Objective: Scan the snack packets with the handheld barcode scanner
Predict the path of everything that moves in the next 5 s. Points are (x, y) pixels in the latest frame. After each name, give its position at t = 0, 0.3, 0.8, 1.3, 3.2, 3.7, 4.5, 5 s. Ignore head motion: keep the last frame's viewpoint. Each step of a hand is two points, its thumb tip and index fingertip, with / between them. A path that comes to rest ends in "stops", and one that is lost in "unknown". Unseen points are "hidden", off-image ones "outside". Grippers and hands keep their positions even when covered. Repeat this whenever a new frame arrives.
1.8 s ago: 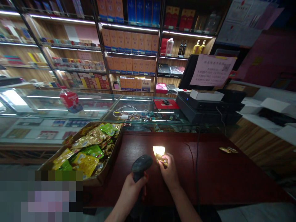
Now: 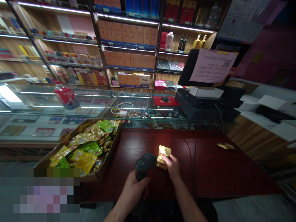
black handheld barcode scanner: (145, 166) (145, 167) (143, 169) (145, 167) (129, 176) (129, 174) (130, 169) (135, 171)
gold snack packet: (163, 156) (163, 156) (162, 156) (162, 155) (108, 145) hidden hidden hidden
gold snack packet: (226, 146) (226, 146) (226, 146) (226, 146) (226, 146) (227, 143) (156, 153) (155, 154)
left hand: (152, 176)/(149, 179) (153, 177)/(150, 181) (150, 180)/(145, 184) (151, 176)/(148, 180) (137, 176)/(135, 181) unknown
right hand: (162, 155)/(161, 157) (161, 154)/(160, 156) (161, 155)/(160, 156) (160, 155)/(159, 156) (104, 145)/(111, 139) (207, 139)/(215, 138) (156, 155)/(161, 146) (152, 157)/(158, 148)

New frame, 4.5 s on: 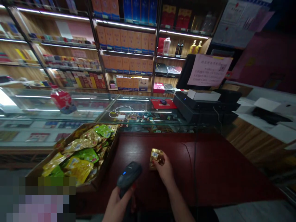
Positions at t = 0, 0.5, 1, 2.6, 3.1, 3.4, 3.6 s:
gold snack packet: (156, 158) (155, 160) (145, 155) hidden hidden hidden hidden
gold snack packet: hidden hidden hidden hidden (67, 164) (108, 184) (128, 174)
left hand: (137, 185)/(135, 194) (138, 193)/(135, 198) (131, 182)/(130, 190) (95, 157)/(92, 156) (91, 156)/(86, 153) (128, 168)/(126, 162) (139, 170)/(135, 164)
right hand: (156, 160)/(161, 151) (151, 162)/(158, 153) (147, 153)/(154, 144) unknown

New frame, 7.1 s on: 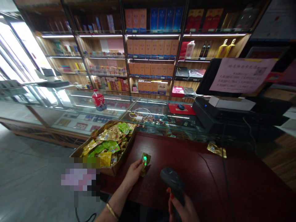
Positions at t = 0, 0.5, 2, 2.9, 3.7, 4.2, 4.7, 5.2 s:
black handheld barcode scanner: (173, 181) (172, 182) (164, 184) (155, 191) (200, 183) (184, 171) (181, 172) (171, 177)
gold snack packet: (145, 163) (149, 164) (146, 167) (141, 176) (202, 149) stops
yellow snack packet: (105, 159) (105, 159) (105, 159) (105, 159) (105, 159) (101, 158) (95, 156) (137, 163)
left hand: (147, 162)/(148, 164) (145, 164)/(147, 166) (138, 167)/(141, 171) (136, 171)/(138, 175) (191, 155)/(192, 153) (113, 151)/(107, 143) (110, 154)/(104, 154) (134, 147)/(145, 156)
right hand: (172, 192)/(167, 193) (171, 194)/(167, 195) (161, 195)/(160, 198) (157, 206)/(154, 200) (194, 191)/(190, 189) (179, 180)/(177, 176) (177, 180)/(174, 176) (168, 188)/(168, 195)

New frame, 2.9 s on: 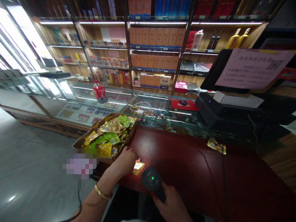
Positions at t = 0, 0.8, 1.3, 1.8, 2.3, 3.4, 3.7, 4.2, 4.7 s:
black handheld barcode scanner: (153, 181) (197, 176) (182, 164) (179, 165) (169, 169) (154, 177) (153, 177) (176, 171) (180, 171)
gold snack packet: (138, 167) (203, 143) stops
yellow snack packet: (105, 150) (105, 150) (101, 148) (96, 147) (136, 155) (139, 152) (140, 153) (158, 153) (206, 154)
left hand: (135, 162)/(136, 166) (190, 149)/(191, 148) (113, 143)/(107, 135) (110, 145)/(104, 145) (133, 140)/(144, 148) (142, 147)/(140, 147) (142, 148)/(140, 148) (160, 149)/(159, 150) (145, 142)/(146, 135)
right hand: (154, 194)/(151, 189) (190, 183)/(186, 181) (177, 172)/(175, 169) (174, 172)/(172, 169) (166, 179)/(165, 185) (151, 188)/(152, 185) (150, 187)/(151, 184) (171, 180)/(169, 182) (175, 178)/(172, 177)

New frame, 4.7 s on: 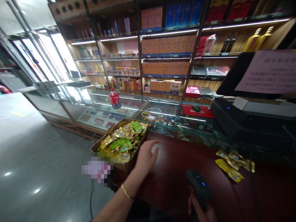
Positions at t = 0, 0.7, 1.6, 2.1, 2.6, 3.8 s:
black handheld barcode scanner: (198, 186) (188, 182) (178, 189) (200, 188) (197, 186) (178, 189)
green snack packet: (123, 144) (135, 144) (157, 159) (180, 161) (237, 166) (237, 166)
left hand: (159, 149)/(160, 142) (133, 146)/(133, 143) (158, 165)/(158, 160) (180, 165)/(182, 158) (154, 148)/(157, 141) (153, 154)/(153, 151)
right hand: (193, 193)/(188, 192) (184, 192)/(180, 193) (177, 202)/(174, 205) (195, 198)/(189, 193) (193, 196)/(188, 193) (174, 202)/(175, 206)

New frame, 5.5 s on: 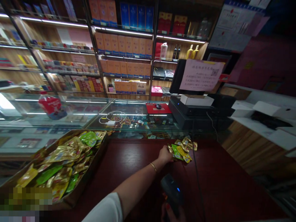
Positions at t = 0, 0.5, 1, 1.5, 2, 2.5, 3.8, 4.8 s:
black handheld barcode scanner: hidden hidden (149, 179) (145, 185) (143, 193) (139, 202) hidden hidden
gold snack packet: (170, 150) (181, 151) stops
gold snack packet: hidden hidden hidden (66, 164) (112, 179) (114, 179) (167, 155) (167, 155)
left hand: (173, 152)/(171, 149) (174, 154)/(173, 145) (48, 167)/(49, 155) (82, 160)/(79, 156) (115, 170)/(119, 169) (115, 170)/(118, 169) (54, 166)/(49, 154) (109, 176)/(115, 172)

